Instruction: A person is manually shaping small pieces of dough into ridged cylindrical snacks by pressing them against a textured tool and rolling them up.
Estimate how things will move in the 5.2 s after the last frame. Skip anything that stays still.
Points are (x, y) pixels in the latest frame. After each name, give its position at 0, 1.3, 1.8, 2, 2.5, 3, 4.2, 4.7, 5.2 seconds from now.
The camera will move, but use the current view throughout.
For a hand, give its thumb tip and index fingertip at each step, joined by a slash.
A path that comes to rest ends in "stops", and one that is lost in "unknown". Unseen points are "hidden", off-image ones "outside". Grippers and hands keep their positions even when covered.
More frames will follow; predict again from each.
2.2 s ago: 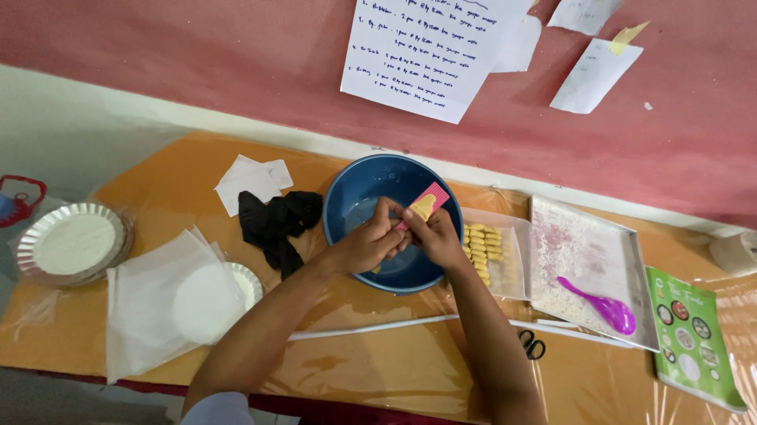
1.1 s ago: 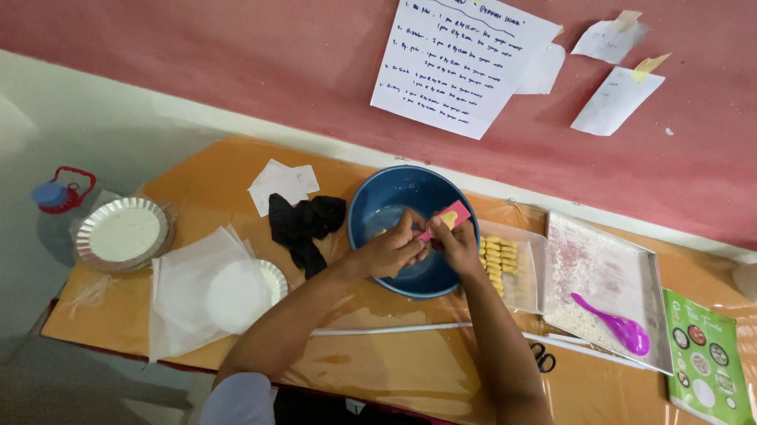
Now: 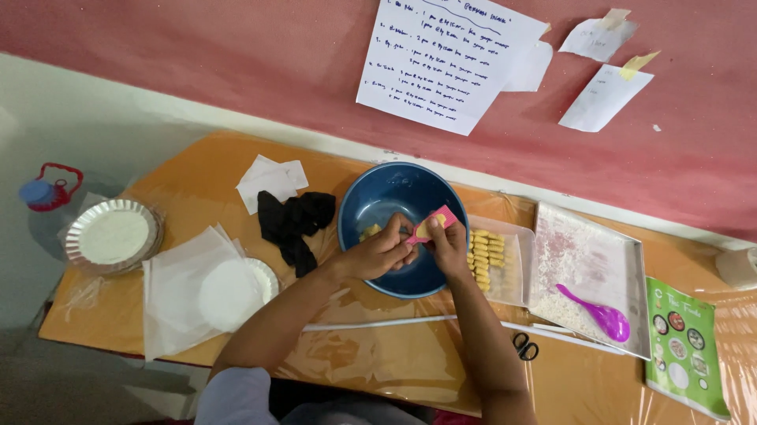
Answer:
pink ridged plastic paddle: (433, 224) (430, 227) (416, 199) (414, 193) (392, 196) (383, 200) (378, 202) (378, 204) (386, 200)
small yellow dough piece: (432, 224) (427, 229) (416, 199) (413, 192) (392, 194) (382, 199) (373, 198) (376, 202) (385, 199)
left hand: (408, 241)/(414, 236) (407, 242)/(413, 235) (398, 219)/(398, 218) (405, 216)/(404, 213) (399, 210)/(394, 195) (393, 208)/(392, 216) (393, 201)/(390, 209) (393, 207)/(389, 217) (398, 207)/(393, 195)
right hand: (433, 219)/(427, 229) (445, 213)/(428, 225) (412, 227)/(415, 216) (400, 236)/(400, 230) (402, 232)/(397, 228) (404, 232)/(398, 229) (402, 233)/(395, 227) (405, 235)/(398, 230) (415, 231)/(406, 227)

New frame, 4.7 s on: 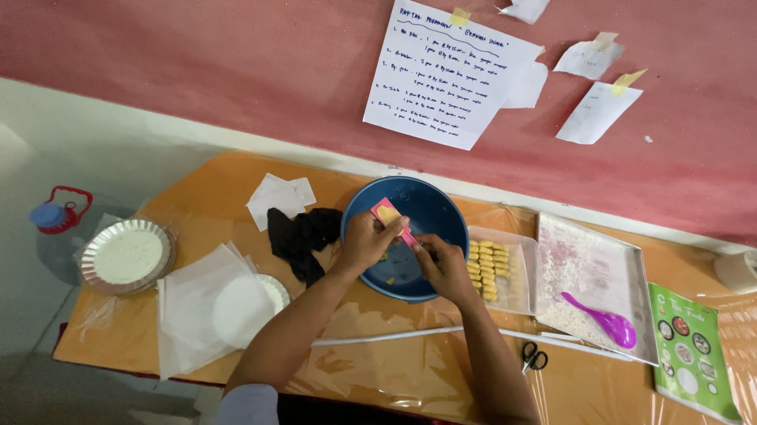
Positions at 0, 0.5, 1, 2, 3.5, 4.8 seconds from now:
left hand: (405, 219)/(401, 229) (410, 220)/(404, 208) (410, 214)/(402, 203) (395, 203)/(390, 199) (419, 225)/(382, 177) (415, 222)/(383, 180)
right hand: (417, 247)/(410, 242) (427, 242)/(418, 238) stops

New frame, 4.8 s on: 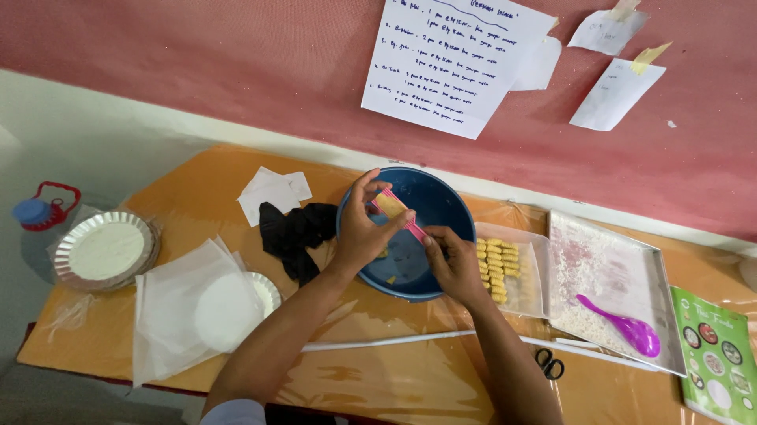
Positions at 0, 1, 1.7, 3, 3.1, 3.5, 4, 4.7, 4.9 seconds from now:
pink ridged plastic paddle: (395, 209) (394, 208) (396, 210) (413, 209) (422, 228) (420, 262) (419, 266) (418, 257) (416, 248)
small yellow dough piece: (390, 205) (388, 205) (390, 204) (413, 193) (430, 213) (430, 258) (435, 257) (491, 229) hidden
left hand: (413, 216)/(378, 171) (410, 212)/(378, 171) (411, 216)/(381, 171) (417, 225)/(415, 230) (420, 245)/(412, 254) (404, 274)/(398, 278) (404, 276)/(398, 277) (401, 271)/(390, 273) (400, 262)/(387, 270)
right hand: (429, 239)/(419, 234) (427, 238)/(418, 234) (431, 239)/(421, 235) (427, 250)/(443, 234) (428, 252)/(453, 220) (416, 283)/(427, 220) (426, 269)/(439, 220) (489, 235)/(500, 219) (522, 238)/(529, 226)

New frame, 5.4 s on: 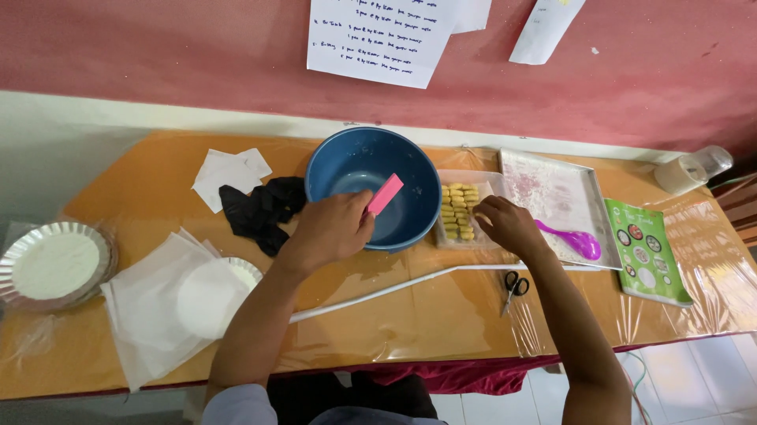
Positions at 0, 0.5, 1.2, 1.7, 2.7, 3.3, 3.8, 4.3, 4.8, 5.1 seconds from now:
pink ridged plastic paddle: (383, 196) (382, 195) (367, 169) (346, 141) (354, 144) (375, 160) (380, 165) (381, 165) (366, 154) (366, 151)
yellow dough lump: hidden hidden hidden hidden (374, 175) (373, 184) (372, 187) (370, 191) (362, 182) (368, 213)
left hand: (370, 210)/(363, 220) (369, 209)/(364, 219) (358, 192)/(353, 195) (350, 162)/(346, 160) (383, 184)/(355, 170) (382, 190)/(362, 185) (380, 193)/(364, 187) (385, 189)/(365, 190) (371, 181)/(353, 182) (375, 185)/(359, 179)
right hand: (476, 219)/(475, 212) (474, 222)/(473, 216) (474, 209)/(472, 203) (363, 221)/(353, 202) (388, 180)/(388, 166) (382, 193)/(386, 181) (383, 192)/(386, 182) (386, 193)/(391, 184) (407, 167)/(413, 164) (403, 168)/(409, 163)

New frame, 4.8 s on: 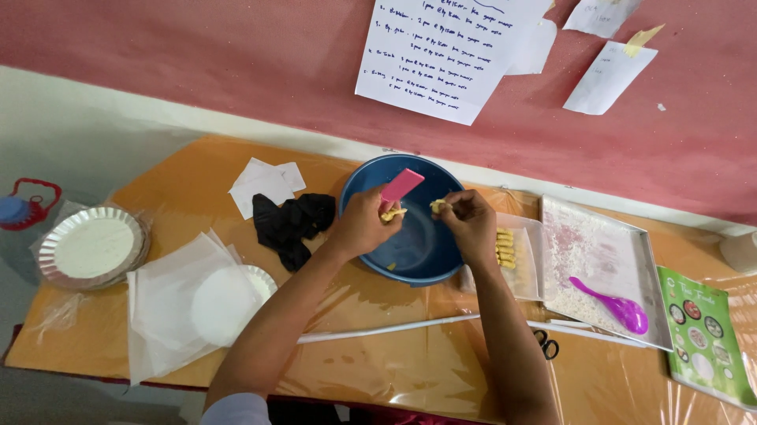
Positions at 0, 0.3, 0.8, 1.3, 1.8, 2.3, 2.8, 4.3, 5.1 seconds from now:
pink ridged plastic paddle: (400, 187) (401, 183) (416, 207) (414, 213) (415, 212) (413, 219) (413, 215) (423, 210) (441, 221)
yellow dough lump: (392, 214) (393, 247) (393, 247) hidden hidden hidden hidden hidden hidden
small yellow dough piece: (438, 205) (434, 205) (427, 212) (420, 215) (419, 216) (416, 221) (419, 216) (424, 213) (447, 217)
left hand: (401, 214)/(383, 212) (405, 219)/(389, 210) (402, 214)/(408, 207) (415, 226)/(408, 222) (414, 222)/(407, 227) (422, 230)/(400, 227) (415, 221)/(396, 231) (405, 228)/(408, 214) (423, 241)/(423, 226)
right hand: (441, 204)/(448, 203) (436, 205)/(444, 201) (427, 212)/(434, 204) (419, 217)/(426, 210) (422, 214)/(425, 210) (426, 216)/(422, 208) (427, 215)/(426, 210) (432, 212)/(445, 195) (436, 214)/(431, 246)

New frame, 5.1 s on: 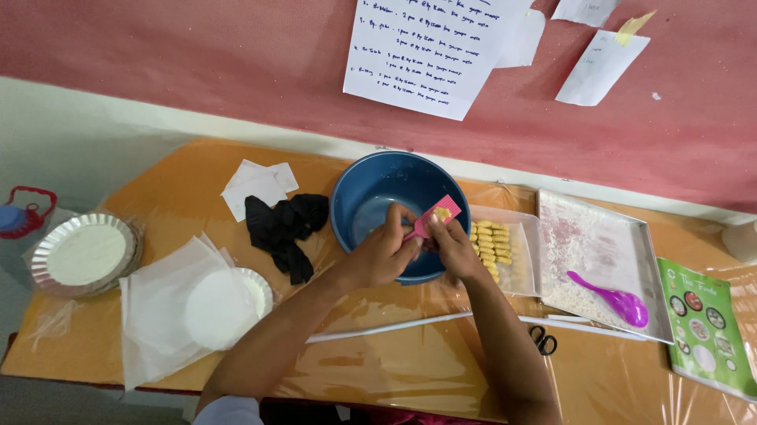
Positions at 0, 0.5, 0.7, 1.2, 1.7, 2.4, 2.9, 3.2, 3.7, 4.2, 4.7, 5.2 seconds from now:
pink ridged plastic paddle: (434, 218) (436, 221) (436, 221) (435, 219) (435, 220) (433, 221) (431, 219) (437, 220) (439, 221) (442, 222) (429, 217) (417, 211)
small yellow dough piece: (440, 215) (445, 213) (444, 215) (442, 213) (440, 215) (436, 218) (433, 218) (441, 216) (444, 217) (450, 216) (431, 216) (421, 209)
left hand: (415, 240)/(415, 224) (425, 245)/(418, 249) (424, 246)/(418, 248) (424, 241)/(419, 249) (421, 245)/(418, 251) (423, 246)/(417, 254) (420, 244)/(417, 243) (424, 246)/(420, 244) (427, 246)/(423, 246) (429, 247)/(423, 248) (411, 239)/(409, 241) (409, 224)/(410, 219)
right hand: (429, 212)/(425, 244) (433, 212)/(433, 245) (427, 215)/(428, 243) (437, 216)/(429, 244) (425, 221)/(431, 253) (421, 227)/(428, 257) (436, 220)/(423, 237) (427, 222)/(424, 239) (426, 223)/(423, 236) (436, 216)/(430, 237) (451, 207)/(445, 195) (427, 209)/(437, 192)

